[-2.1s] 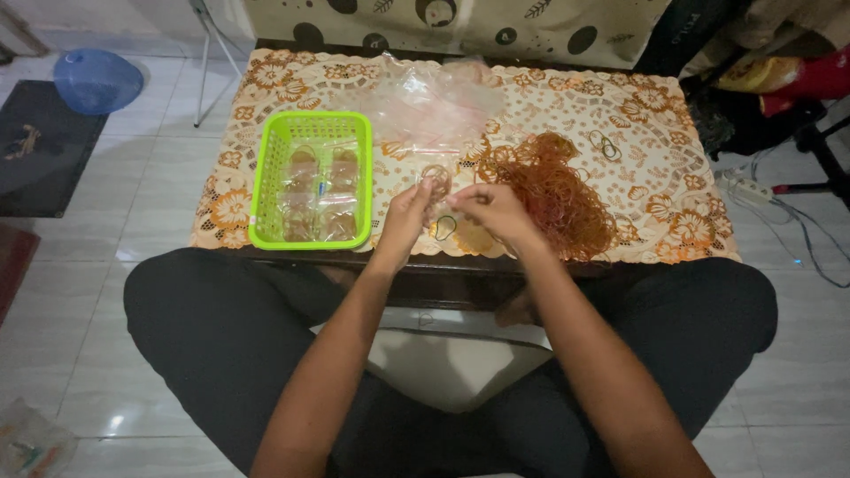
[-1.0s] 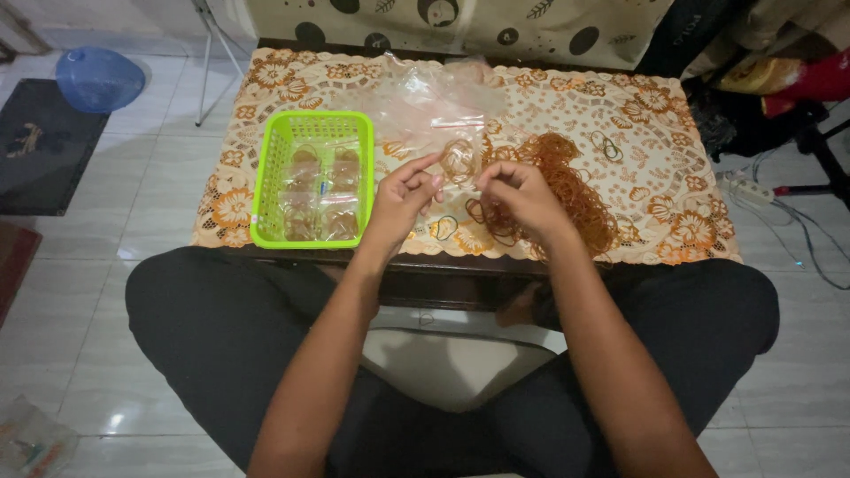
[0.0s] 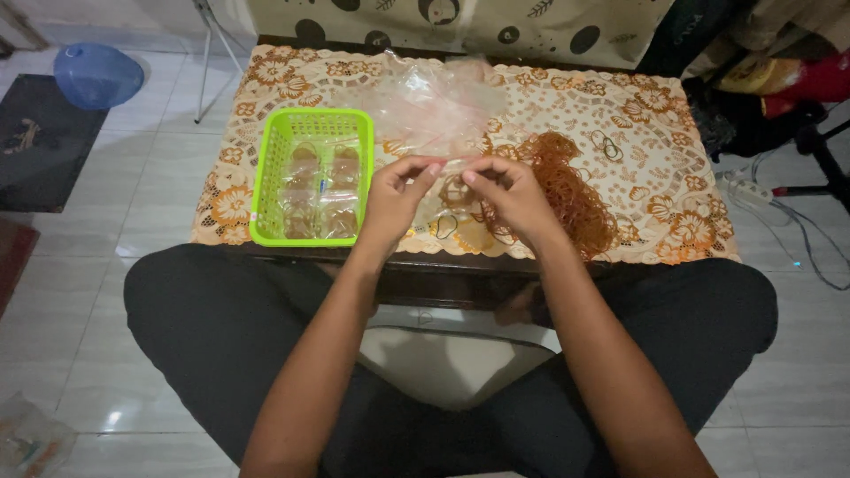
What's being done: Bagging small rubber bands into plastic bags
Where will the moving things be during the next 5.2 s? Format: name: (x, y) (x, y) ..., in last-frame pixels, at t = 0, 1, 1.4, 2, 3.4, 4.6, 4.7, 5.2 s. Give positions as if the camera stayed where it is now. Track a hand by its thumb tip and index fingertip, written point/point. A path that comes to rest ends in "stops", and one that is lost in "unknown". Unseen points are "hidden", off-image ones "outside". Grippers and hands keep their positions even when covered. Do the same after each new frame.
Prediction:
small clear zip bag of rubber bands: (453, 189) (463, 187) (471, 187) (471, 194) (455, 200) (447, 191) (442, 195) (408, 191)
left hand: (441, 167)/(444, 157) (462, 192)/(463, 188) (465, 213)/(465, 207) (458, 213)/(461, 203) (452, 190)/(455, 181) (434, 184)/(435, 170) (427, 189)/(428, 173) (404, 209)/(400, 199)
right hand: (461, 180)/(460, 173) (473, 169)/(471, 164) (486, 154)/(486, 154) (484, 172)/(482, 160) (461, 177)/(463, 173) (466, 181)/(462, 177) (460, 185)/(458, 176) (414, 169)/(413, 160)

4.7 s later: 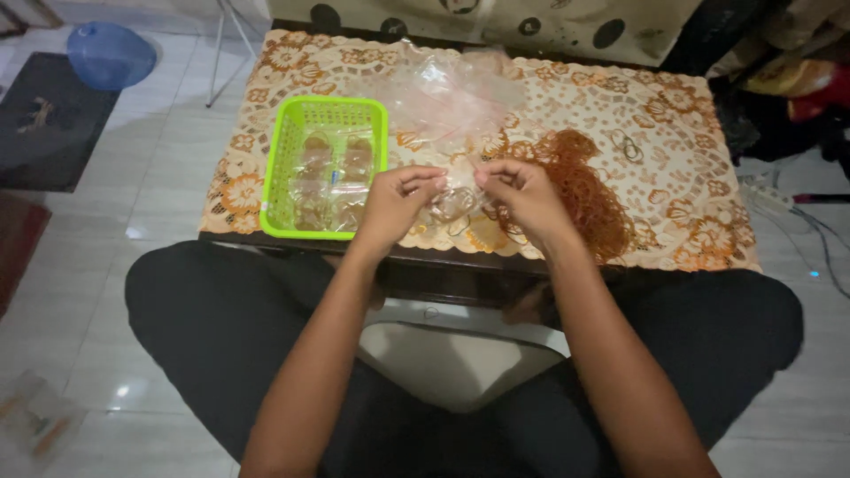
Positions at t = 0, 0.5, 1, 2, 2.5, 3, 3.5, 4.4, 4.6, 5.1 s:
small clear zip bag of rubber bands: (458, 191) (426, 187) (360, 146) (352, 144) (356, 143) (359, 155) stops
small clear zip bag: hidden hidden hidden hidden hidden hidden (447, 112) (472, 117) (489, 137) (500, 180)
left hand: (444, 184)/(445, 168) (418, 204)/(415, 193) (357, 157)/(356, 168) (347, 159)/(346, 156) (349, 153)/(349, 155) (445, 148)/(440, 142) (434, 118)/(435, 123) (460, 103)/(465, 99) (471, 126)/(476, 124) (471, 172)/(477, 170)
right hand: (478, 181)/(476, 172) (431, 163)/(430, 153) (360, 114)/(354, 112) (358, 174)/(357, 152) (348, 165)/(350, 150) (465, 151)/(466, 142) (456, 135)/(454, 120) (487, 113)/(485, 111) (510, 118)/(505, 111) (538, 179)/(530, 171)

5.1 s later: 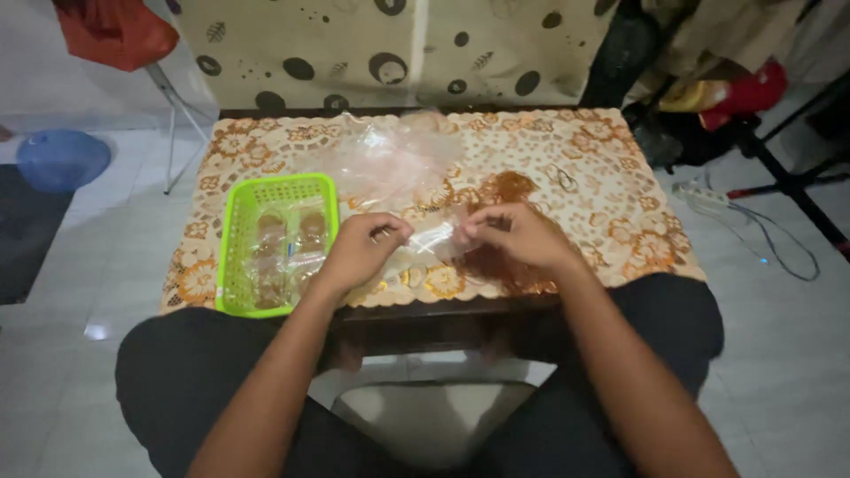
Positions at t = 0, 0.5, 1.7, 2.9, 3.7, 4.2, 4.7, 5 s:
small clear zip bag: (436, 236) (423, 198) (440, 253) (444, 252) (439, 254) (440, 255) (447, 251) (447, 254)
left hand: (409, 233)/(414, 230) (395, 207)/(399, 202) (432, 233)/(431, 222) (437, 249)/(445, 245) (458, 280)/(444, 217) (462, 277)/(452, 233) (474, 281)/(460, 224) (460, 247)/(440, 255)
right hand: (468, 231)/(460, 224) (469, 220)/(466, 205) (469, 249)/(469, 260) (478, 262)/(448, 243) (483, 268)/(453, 247) (479, 272)/(455, 250) (481, 274)/(449, 250) (469, 282)/(454, 270)

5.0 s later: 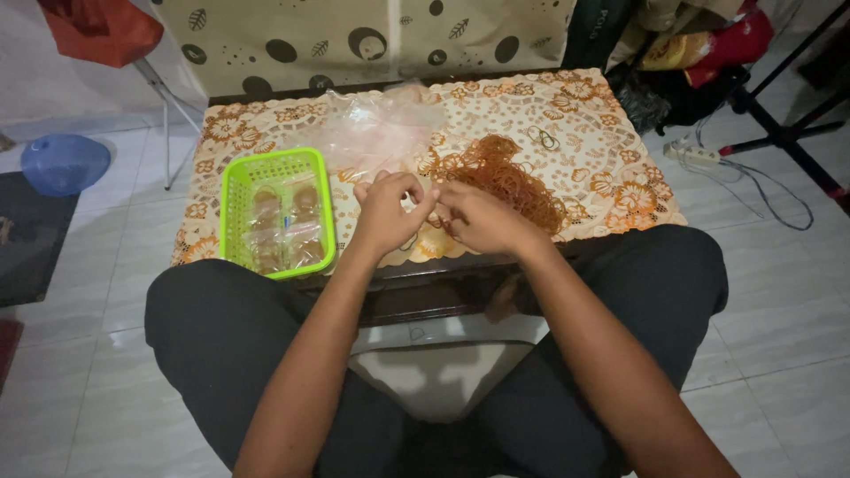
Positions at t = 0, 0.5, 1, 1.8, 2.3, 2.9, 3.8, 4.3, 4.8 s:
small clear zip bag: (428, 203) (432, 210) (422, 202) (410, 199) (408, 219) (409, 221) (442, 190) stops
pile of orange-red rubber bands: (505, 186) (505, 186) (505, 186) (505, 186) (505, 186) (505, 186) (498, 154) (499, 150) (500, 170)
left hand: (438, 195)/(421, 204) (426, 210)/(413, 218) (437, 233)/(432, 168) (424, 216)/(411, 181) (423, 232)/(413, 196) (424, 235)/(414, 198) (456, 203)/(444, 173) stops
right hand: (450, 227)/(436, 219) (452, 223)/(449, 213) (449, 215)/(432, 207) (492, 181)/(475, 156) (508, 220)/(509, 212) (507, 182)/(525, 174) (498, 155)/(498, 129) (502, 166)/(495, 159) (499, 184)/(497, 171)

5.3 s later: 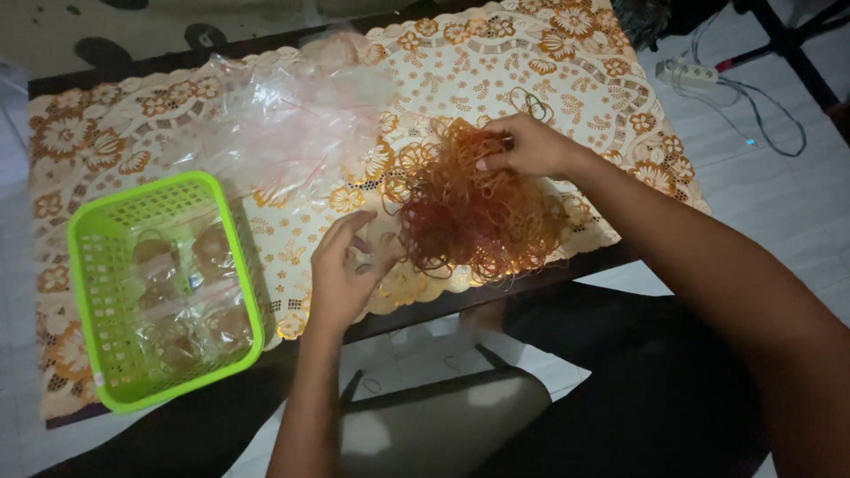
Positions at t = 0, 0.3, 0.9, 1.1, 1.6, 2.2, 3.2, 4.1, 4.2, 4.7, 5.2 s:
small clear zip bag: (380, 238) (370, 231) (350, 239) (347, 244) (341, 256) (335, 309) (336, 301) (362, 297) (376, 297) (369, 282) (360, 285)
pile of orange-red rubber bands: (475, 206) (467, 209) (453, 243) (446, 248) (432, 287) (434, 393) stops
single orange rubber band: hidden hidden hidden hidden hidden hidden hidden (391, 243) (385, 255) (377, 273) (366, 274)
left hand: (393, 246)/(376, 212) (386, 250)/(356, 216) (369, 253)/(337, 218) (370, 258)/(333, 221) (364, 274)/(327, 235) (353, 326)/(323, 277) (369, 314)/(322, 274) (397, 305)/(347, 274) (412, 305)/(356, 271) (397, 288)/(347, 252) (391, 293)/(337, 260)
right hand: (479, 169)/(474, 152) (468, 157)/(460, 135) (404, 241)/(396, 209) (405, 248)/(395, 212) (420, 247)/(405, 194) (450, 269)/(457, 244) (445, 244)/(448, 245) (411, 237)/(418, 238) (401, 236)/(408, 237) (388, 249)/(389, 246) (380, 256)/(379, 253)

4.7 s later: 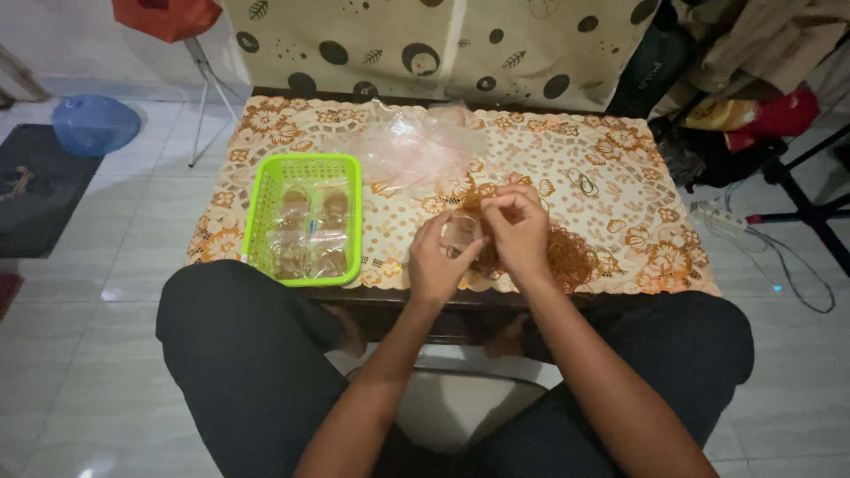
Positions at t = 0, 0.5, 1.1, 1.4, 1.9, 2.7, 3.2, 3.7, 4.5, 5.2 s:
small clear zip bag: (460, 232) (455, 230) (439, 230) (443, 235) (447, 237) (461, 233) (457, 231) (456, 234) (427, 245) (447, 245)
single orange rubber band: hidden hidden hidden hidden (504, 215) (466, 223) (462, 224) (460, 227) hidden hidden
left hand: (478, 240)/(451, 210) (473, 242)/(447, 208) (466, 232)/(429, 208) (471, 244)/(435, 215) (472, 245)/(441, 214) (477, 245)/(450, 208) (472, 242)/(448, 204) (466, 244)/(448, 210) (455, 250)/(421, 218) (468, 259)/(441, 221)
right hand: (484, 206)/(485, 205) (475, 214)/(476, 210) (513, 221)/(511, 221) (496, 224)/(505, 222) (513, 204)/(516, 207) (478, 216)/(478, 214) (481, 223)/(479, 219) (474, 226)/(471, 222) (468, 248)/(477, 251) (498, 224)/(498, 222)

